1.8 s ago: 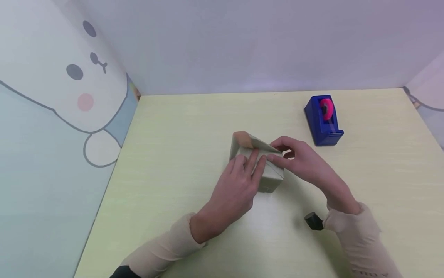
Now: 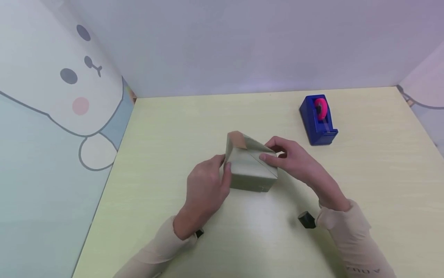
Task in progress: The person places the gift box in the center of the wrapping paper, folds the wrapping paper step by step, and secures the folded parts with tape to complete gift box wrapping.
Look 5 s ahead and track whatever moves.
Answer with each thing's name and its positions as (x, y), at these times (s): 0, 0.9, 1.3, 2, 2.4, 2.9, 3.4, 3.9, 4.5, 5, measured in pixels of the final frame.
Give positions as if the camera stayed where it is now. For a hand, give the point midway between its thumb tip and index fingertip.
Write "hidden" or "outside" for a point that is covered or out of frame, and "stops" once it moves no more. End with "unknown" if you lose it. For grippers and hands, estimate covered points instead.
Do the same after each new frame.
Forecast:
left hand: (227, 163) (228, 169) (228, 172) (225, 169) (225, 166) (228, 167) (234, 167) (237, 168) (241, 170) (244, 171)

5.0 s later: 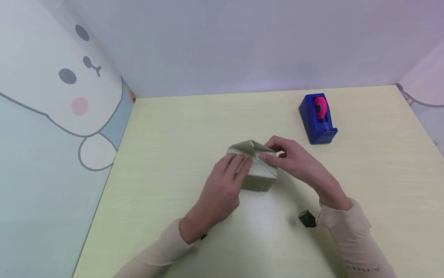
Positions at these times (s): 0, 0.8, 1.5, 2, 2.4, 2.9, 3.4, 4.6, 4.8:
left hand: (244, 170) (250, 171) (245, 172) (238, 151) (238, 152) (232, 153) (241, 142) (229, 158) (228, 157)
right hand: (264, 157) (262, 156) (254, 152) (253, 154) (251, 154) (252, 155) (252, 155) (249, 157) (248, 158)

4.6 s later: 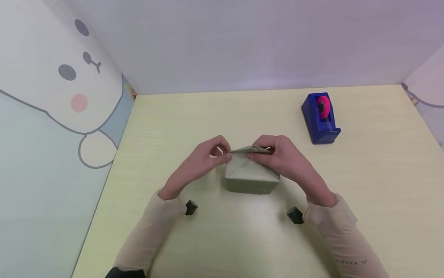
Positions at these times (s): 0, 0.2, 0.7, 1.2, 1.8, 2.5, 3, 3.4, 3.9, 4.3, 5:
left hand: (230, 158) (230, 156) (230, 152) (236, 156) (236, 157) (239, 167) (241, 176) (244, 178) (239, 174) stops
right hand: (250, 157) (250, 157) (250, 157) (250, 158) (256, 160) (257, 166) (258, 169) (264, 165) (234, 153) (239, 155) (265, 157)

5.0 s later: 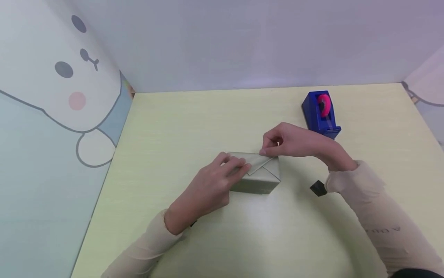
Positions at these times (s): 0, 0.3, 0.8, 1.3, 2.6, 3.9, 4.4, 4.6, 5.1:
left hand: (237, 174) (237, 174) (237, 173) (238, 174) (228, 172) (243, 176) stops
right hand: (266, 156) (272, 156) (280, 165) (284, 178) (259, 178) (262, 178) (334, 123) (342, 119) (339, 124)

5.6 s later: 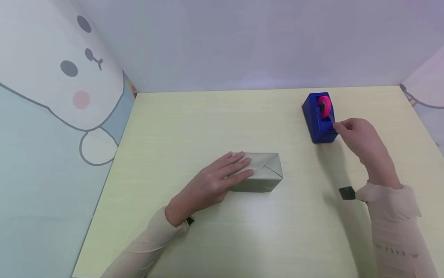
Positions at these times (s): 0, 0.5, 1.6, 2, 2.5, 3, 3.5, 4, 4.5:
piece of clear tape: hidden (335, 131) (319, 145) (313, 151) (282, 156) (252, 168) stops
right hand: (343, 124) (340, 134) unknown

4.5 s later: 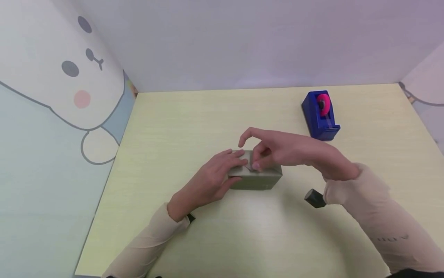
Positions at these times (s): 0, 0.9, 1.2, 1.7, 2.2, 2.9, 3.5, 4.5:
gift box in green wrapping paper: (254, 170) (255, 170) (255, 170) (255, 170) (255, 170) (254, 170) (253, 163) (248, 138)
left hand: (243, 173) (245, 177) (245, 177) (243, 177) (244, 177) (246, 177) (240, 161) (227, 131)
right hand: (249, 159) (252, 158) (256, 161) (258, 162) (257, 161) (257, 161) (287, 146) (273, 147)

